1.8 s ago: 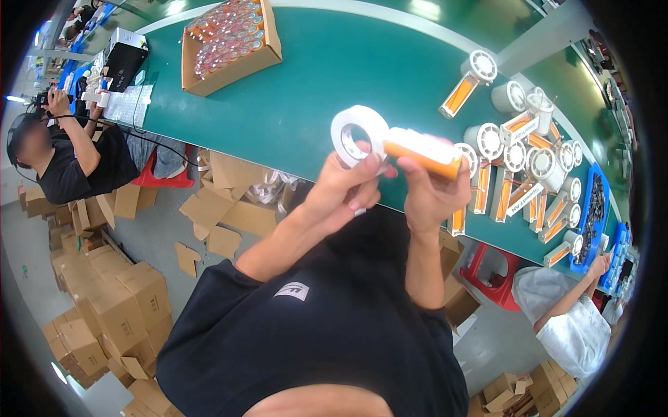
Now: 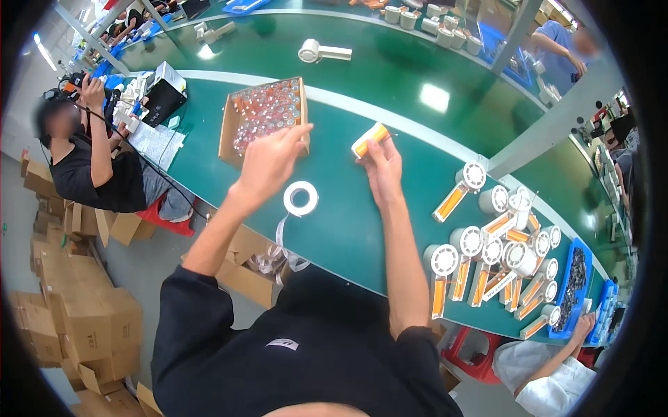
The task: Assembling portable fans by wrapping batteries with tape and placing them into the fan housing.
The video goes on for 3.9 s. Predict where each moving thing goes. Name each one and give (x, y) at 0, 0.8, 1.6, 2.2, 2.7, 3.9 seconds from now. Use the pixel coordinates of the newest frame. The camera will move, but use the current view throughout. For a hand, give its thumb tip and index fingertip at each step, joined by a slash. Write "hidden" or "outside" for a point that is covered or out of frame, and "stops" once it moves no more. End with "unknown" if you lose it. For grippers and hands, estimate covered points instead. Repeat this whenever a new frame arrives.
orange battery with wire: (369, 141) (346, 149) (413, 240) (427, 252) (402, 256) (381, 252)
white fan housing: (322, 51) (327, 53) (368, 230) stops
left hand: (305, 142)/(308, 128) (319, 52)/(304, 40) (365, 206)/(363, 189) (364, 211)/(369, 188) (368, 215)/(360, 188) (371, 218)/(363, 194)
right hand: (370, 142)/(368, 131) (344, 149)/(363, 127) (413, 244)/(434, 227) (422, 257)/(450, 241) (395, 264)/(413, 242) (378, 258)/(379, 235)

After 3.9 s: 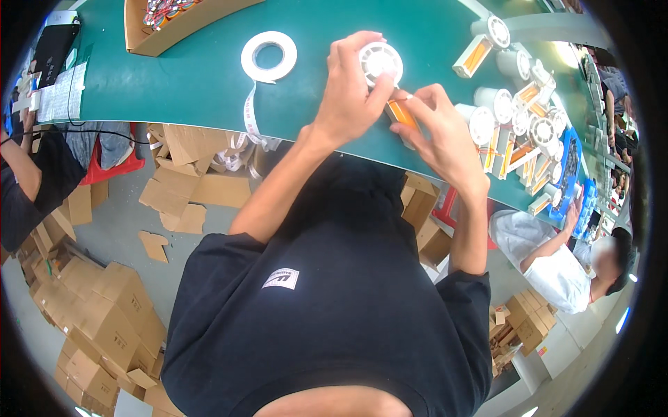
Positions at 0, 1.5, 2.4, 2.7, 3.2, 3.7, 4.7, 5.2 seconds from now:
white tape roll: (268, 56) (268, 56) (268, 56) (268, 56) (268, 56) (268, 56) (280, 55) (283, 44)
orange battery with wire: (403, 117) (396, 114) (468, 55) (456, 49) (456, 59) stops
white fan housing: (388, 87) (386, 85) (470, 34) (455, 31) stops
left hand: (380, 71)/(368, 38) (374, 72)/(363, 38) (366, 58)/(359, 44) (368, 63)/(364, 56) (150, 1)/outside outside (305, 71)/(293, 41) (265, 43)/(270, 18)
right hand: (401, 125)/(400, 94) (389, 135)/(395, 100) (464, 56)/(479, 49) (448, 48)/(463, 40) (467, 120)/(470, 115) (462, 153)/(467, 152) (382, 126)/(388, 114) (389, 135)/(388, 117)

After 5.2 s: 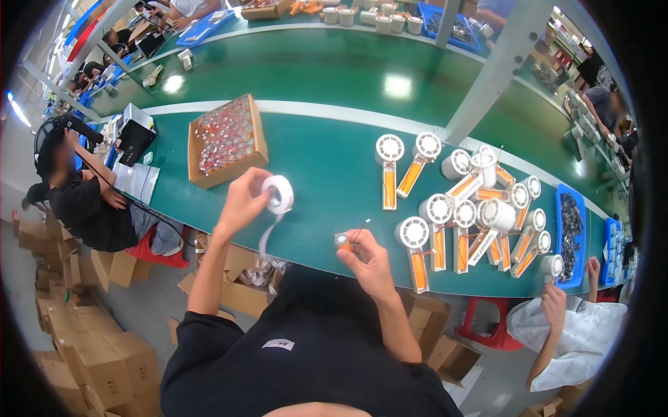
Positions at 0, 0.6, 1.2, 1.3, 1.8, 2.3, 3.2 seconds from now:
white tape roll: (278, 194) (312, 176) (327, 219) (332, 221) (334, 228) (318, 213) (316, 220)
orange battery with wire: (344, 242) (319, 264) (371, 236) (369, 237) (362, 244) (375, 219) (356, 248)
left hand: (267, 193)/(270, 176) (300, 183)/(313, 178) (322, 226)/(313, 213) (327, 230)/(318, 217) (332, 240)/(329, 224) (339, 231)/(335, 220) (315, 225)/(340, 237)
right hand: (339, 252)/(341, 240) (315, 276)/(314, 259) (370, 234)/(374, 215) (367, 235)/(371, 216) (356, 244)/(359, 224) (380, 221)/(391, 200) (350, 252)/(366, 240)

